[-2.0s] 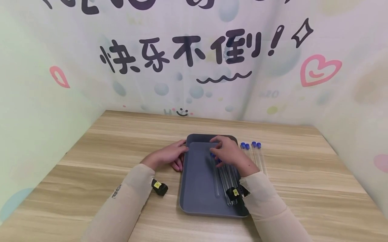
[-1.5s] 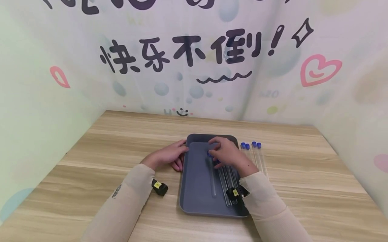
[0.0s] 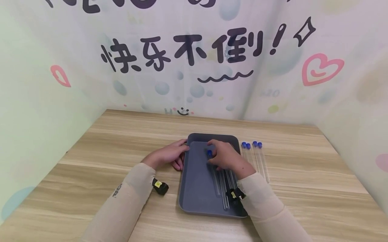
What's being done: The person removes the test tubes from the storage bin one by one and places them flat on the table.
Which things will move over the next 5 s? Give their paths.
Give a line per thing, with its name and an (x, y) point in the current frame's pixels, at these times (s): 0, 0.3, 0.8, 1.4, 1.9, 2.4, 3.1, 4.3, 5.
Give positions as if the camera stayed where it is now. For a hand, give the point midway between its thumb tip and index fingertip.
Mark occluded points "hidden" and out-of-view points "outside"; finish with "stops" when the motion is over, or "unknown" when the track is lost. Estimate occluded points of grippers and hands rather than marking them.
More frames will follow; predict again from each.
clear test tube with blue cap: (214, 174) (213, 174) (208, 175) (209, 176) (211, 175) (212, 173) (212, 167) (218, 158) (228, 154)
right hand: (207, 153) (205, 153) (201, 152) (201, 155) (202, 155) (203, 152) (205, 145) (213, 136) (223, 134)

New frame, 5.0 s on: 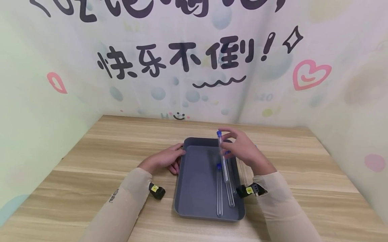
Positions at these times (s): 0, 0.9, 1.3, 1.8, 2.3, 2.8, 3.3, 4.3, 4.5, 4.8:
clear test tube with blue cap: (223, 157) (252, 159) (260, 159) (266, 163) (265, 165) (264, 167) stops
right hand: (218, 137) (247, 139) (256, 140) (261, 144) (261, 149) (260, 152) (260, 153) (253, 143) (251, 143) (242, 142)

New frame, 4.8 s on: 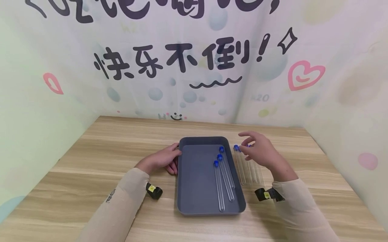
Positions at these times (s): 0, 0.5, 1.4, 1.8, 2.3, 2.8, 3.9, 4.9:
clear test tube with blue cap: (219, 187) (219, 187) (219, 187) (214, 187) (212, 186) (214, 186) (215, 183) (217, 161)
right hand: (238, 141) (222, 142) (209, 151) (209, 150) (208, 151) (203, 158) (202, 160) (215, 138)

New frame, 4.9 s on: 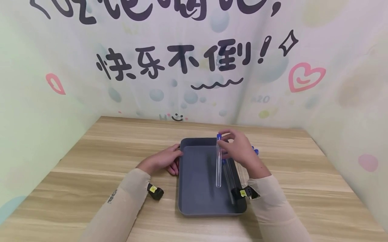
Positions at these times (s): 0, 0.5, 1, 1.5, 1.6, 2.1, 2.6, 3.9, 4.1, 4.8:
clear test tube with blue cap: (219, 161) (234, 155) (253, 159) (264, 164) (264, 164) (268, 164) (269, 168) (266, 172) stops
right hand: (217, 138) (233, 131) (249, 136) (260, 144) (260, 145) (264, 146) (263, 153) (262, 156) (262, 156) (262, 150)

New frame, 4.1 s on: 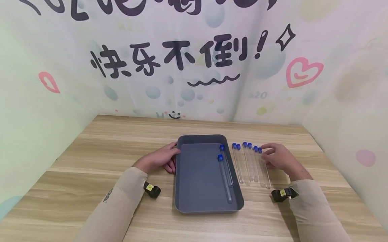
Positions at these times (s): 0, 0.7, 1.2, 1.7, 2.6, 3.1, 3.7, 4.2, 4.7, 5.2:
clear test tube with blue cap: (226, 179) (226, 179) (226, 179) (226, 179) (226, 179) (225, 178) (223, 178) (221, 177) (221, 176) (222, 170)
right hand: (260, 153) (260, 147) (248, 143) (228, 138) (209, 143) (211, 145) (209, 153) (209, 158) (209, 156) (209, 146)

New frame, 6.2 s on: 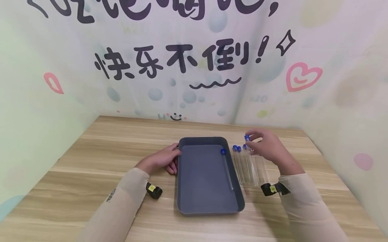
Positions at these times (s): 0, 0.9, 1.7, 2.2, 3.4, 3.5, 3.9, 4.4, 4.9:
clear test tube with blue cap: (252, 162) (273, 168) (273, 173) (270, 174) stops
right hand: (245, 140) (267, 148) (267, 155) (267, 155) (244, 141) (237, 139) (217, 137) (211, 140) (212, 140)

